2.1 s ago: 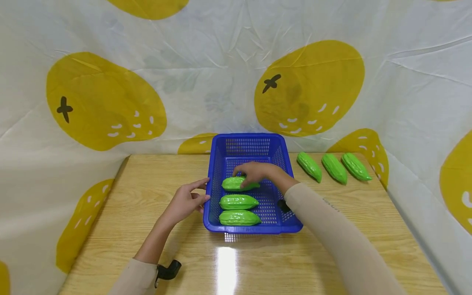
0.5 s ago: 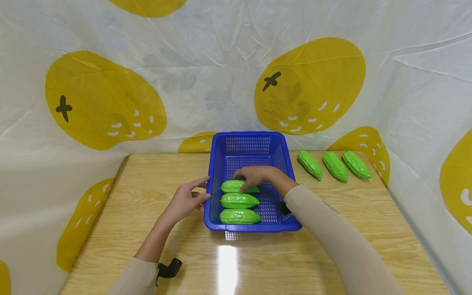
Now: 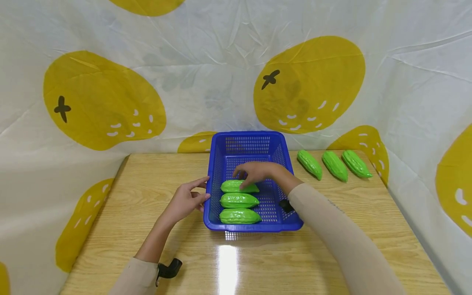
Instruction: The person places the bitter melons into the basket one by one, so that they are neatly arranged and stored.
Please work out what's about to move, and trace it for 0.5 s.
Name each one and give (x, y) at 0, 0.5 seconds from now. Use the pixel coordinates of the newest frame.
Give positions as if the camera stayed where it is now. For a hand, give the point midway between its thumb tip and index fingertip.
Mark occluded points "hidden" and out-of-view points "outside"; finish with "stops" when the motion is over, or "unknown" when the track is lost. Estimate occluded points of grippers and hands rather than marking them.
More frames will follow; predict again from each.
right hand: (241, 184) (248, 166)

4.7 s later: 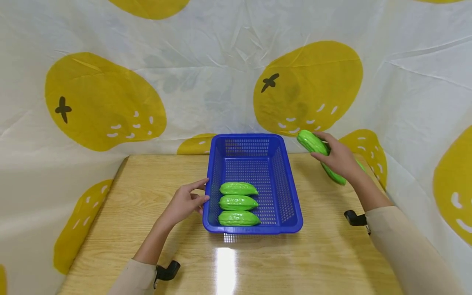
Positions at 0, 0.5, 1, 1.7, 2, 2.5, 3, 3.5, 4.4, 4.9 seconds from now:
green bitter melon: (313, 144) (296, 138) (276, 138) (258, 139) (252, 145) (241, 155) (240, 167) (239, 174) stops
right hand: (319, 143) (301, 138) (282, 137) (262, 139) (255, 143) (244, 155) (242, 166) (240, 173) stops

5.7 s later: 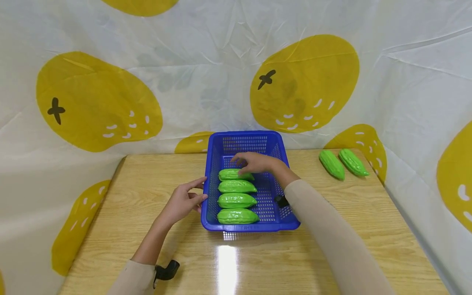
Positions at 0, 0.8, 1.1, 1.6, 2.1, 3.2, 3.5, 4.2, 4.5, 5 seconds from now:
green bitter melon: (332, 164) (332, 164) (332, 164) (332, 164) (332, 164) (331, 164) (331, 164) (332, 161) (329, 156) (318, 146)
right hand: (239, 168) (261, 148) (278, 140) (311, 141) (334, 153) (338, 162) (337, 163) (338, 161) (336, 157) (325, 146)

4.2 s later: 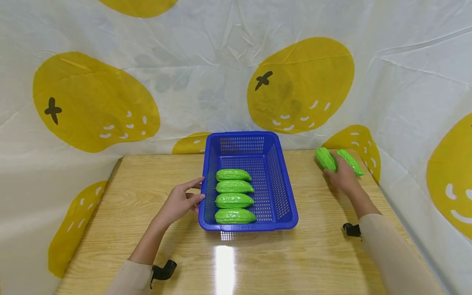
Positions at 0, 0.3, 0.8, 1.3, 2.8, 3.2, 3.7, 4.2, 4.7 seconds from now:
green bitter melon: (327, 161) (325, 156) (314, 146) (295, 136) (244, 141) (241, 150) (238, 159) (235, 162) (233, 164)
right hand: (334, 161) (332, 157) (321, 147) (301, 138) (252, 141) (248, 149) (245, 157) (243, 162) (242, 161)

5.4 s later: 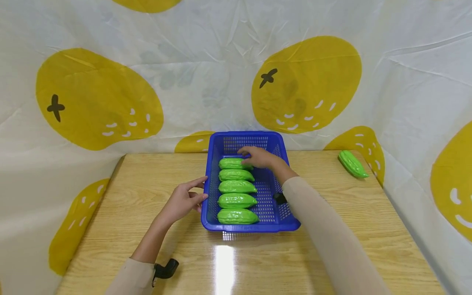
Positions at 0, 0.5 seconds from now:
right hand: (244, 158) (252, 142)

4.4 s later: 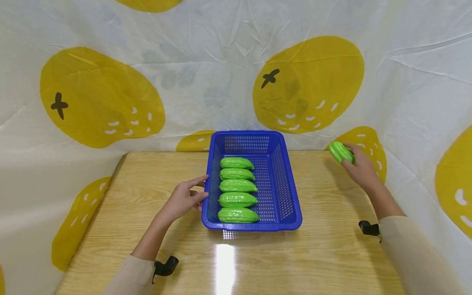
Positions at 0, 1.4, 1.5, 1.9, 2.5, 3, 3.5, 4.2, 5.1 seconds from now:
green bitter melon: (343, 154) (298, 126) (293, 125) (274, 124) (256, 128) (250, 137) (243, 146) (239, 150) (237, 151)
right hand: (350, 149) (303, 124) (299, 124) (280, 123) (263, 127) (257, 135) (250, 143) (249, 145) (252, 148)

